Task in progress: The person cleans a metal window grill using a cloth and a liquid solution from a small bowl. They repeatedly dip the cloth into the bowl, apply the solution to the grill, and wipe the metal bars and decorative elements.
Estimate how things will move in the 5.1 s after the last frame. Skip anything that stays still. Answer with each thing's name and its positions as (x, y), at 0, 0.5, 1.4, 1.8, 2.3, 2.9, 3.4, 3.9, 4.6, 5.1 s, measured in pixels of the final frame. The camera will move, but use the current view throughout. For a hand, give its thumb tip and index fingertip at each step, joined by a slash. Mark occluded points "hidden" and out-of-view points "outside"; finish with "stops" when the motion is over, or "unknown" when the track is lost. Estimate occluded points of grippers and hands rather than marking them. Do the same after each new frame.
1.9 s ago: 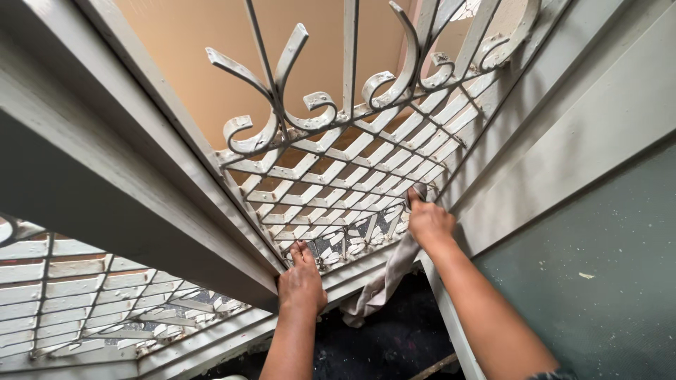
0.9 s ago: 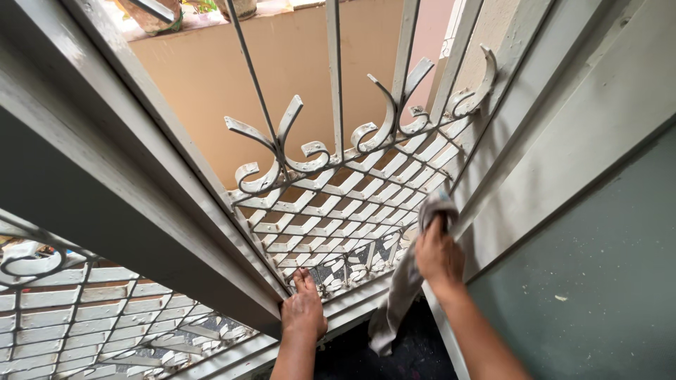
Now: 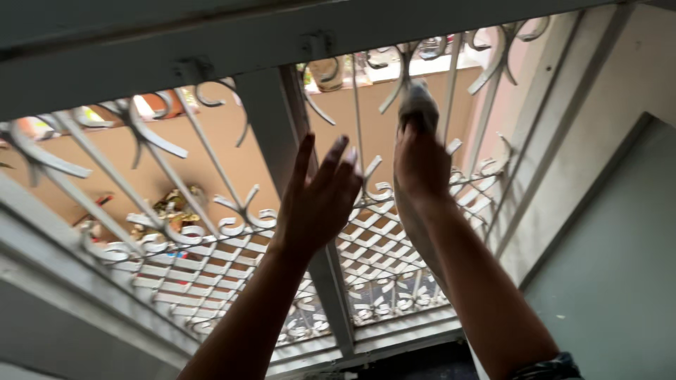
grey-white cleaning cloth: (414, 158) (382, 175) (341, 193) (341, 162) (362, 174) (340, 159) (352, 148) (327, 230) (320, 215) (296, 176)
left hand: (354, 177)/(351, 173) (342, 163)/(325, 168) (338, 171)/(331, 172) (334, 170)/(326, 165) (336, 165)/(326, 171) (333, 166)/(323, 175) (327, 159)/(318, 168) (323, 154)/(320, 154) (300, 208)/(286, 177) (262, 214)/(232, 185)
right hand: (405, 135)/(410, 123) (377, 129)/(386, 116) (335, 103)/(334, 70) (343, 108)/(356, 98) (360, 98)/(361, 87) (332, 83)/(344, 74) (349, 83)/(351, 74) (320, 152)/(322, 144) (314, 198)/(318, 196) (296, 181)/(294, 178)

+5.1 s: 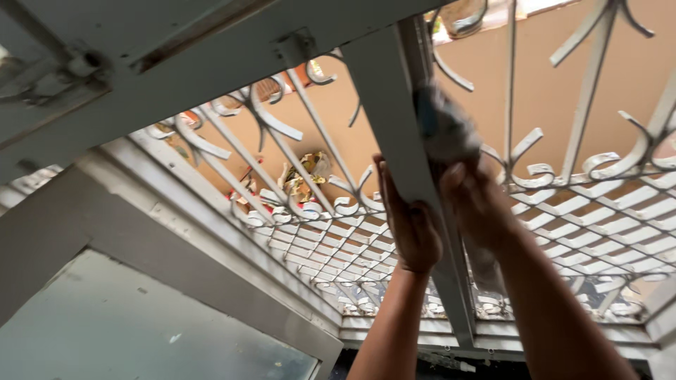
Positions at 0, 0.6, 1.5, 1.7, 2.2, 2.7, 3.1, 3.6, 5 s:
grey-white cleaning cloth: (456, 153) (465, 209) (537, 321) (536, 321) (569, 330) (522, 327) (592, 338) (605, 335) outside
small clear spray bottle: hidden hidden hidden hidden (470, 337) (470, 337) (470, 337) (470, 337) (491, 356)
left hand: (417, 203)/(385, 167) (421, 207)/(387, 168) (493, 326)/(480, 294) (496, 340)/(491, 324) (526, 355)/(523, 327) (514, 363)/(518, 332) (505, 365)/(513, 330) (505, 365)/(512, 330) (480, 369)/(482, 357)
right hand: (458, 162)/(452, 152) (466, 255)/(457, 181) (514, 330)/(520, 325) (514, 334)/(518, 318) (559, 352)/(569, 350) (530, 343)/(528, 336) (594, 349)/(595, 344) (591, 333)/(610, 332) outside

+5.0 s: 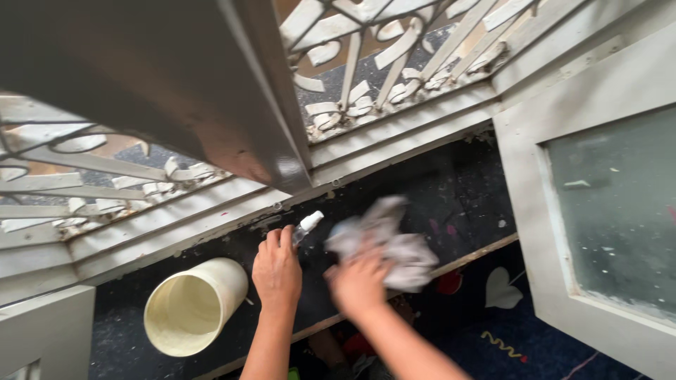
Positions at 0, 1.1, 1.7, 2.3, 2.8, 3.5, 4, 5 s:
grey-white cleaning cloth: (384, 245) (214, 345) (214, 345) (163, 348) outside outside outside outside
cream plastic bowl: (193, 307) outside outside outside outside outside outside outside
small clear spray bottle: (300, 230) outside outside outside (290, 288) outside hidden hidden
left hand: (295, 247)/(292, 227) outside outside outside outside outside outside outside
right hand: (331, 271)/(358, 250) outside outside (199, 368)/(171, 356) (301, 270)/(310, 253) outside outside unknown

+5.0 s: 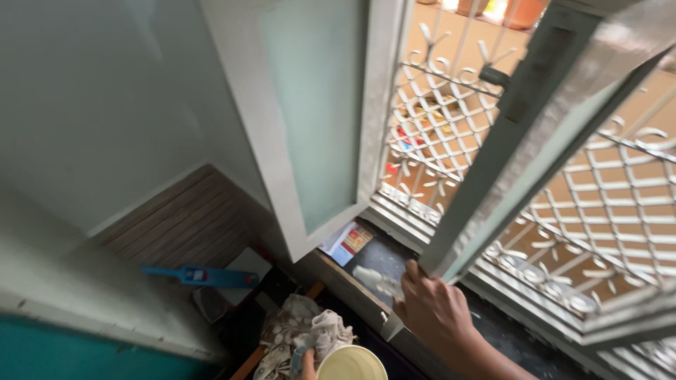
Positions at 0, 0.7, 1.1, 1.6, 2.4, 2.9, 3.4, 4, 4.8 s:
grey-white cleaning cloth: (325, 336) (420, 337) (425, 357) (331, 360) (466, 260) (504, 211) (495, 218) (470, 258) (495, 254)
cream plastic bowl: (352, 366) outside outside outside (488, 309) (522, 258) (510, 257) (477, 289) (507, 288)
small clear spray bottle: (380, 283) outside outside outside outside outside (573, 229) (531, 261) (564, 244)
grey window shutter with frosted glass: (518, 148) outside outside outside outside outside outside stops
left hand: (332, 362)/(319, 334) outside/(403, 340) outside/(402, 352) outside/(321, 372) (457, 311)/(447, 272) (495, 259)/(480, 232) (491, 259)/(480, 240) (463, 290)/(457, 272) (498, 280)/(497, 264)
right hand: (399, 301)/(409, 280) outside outside unknown

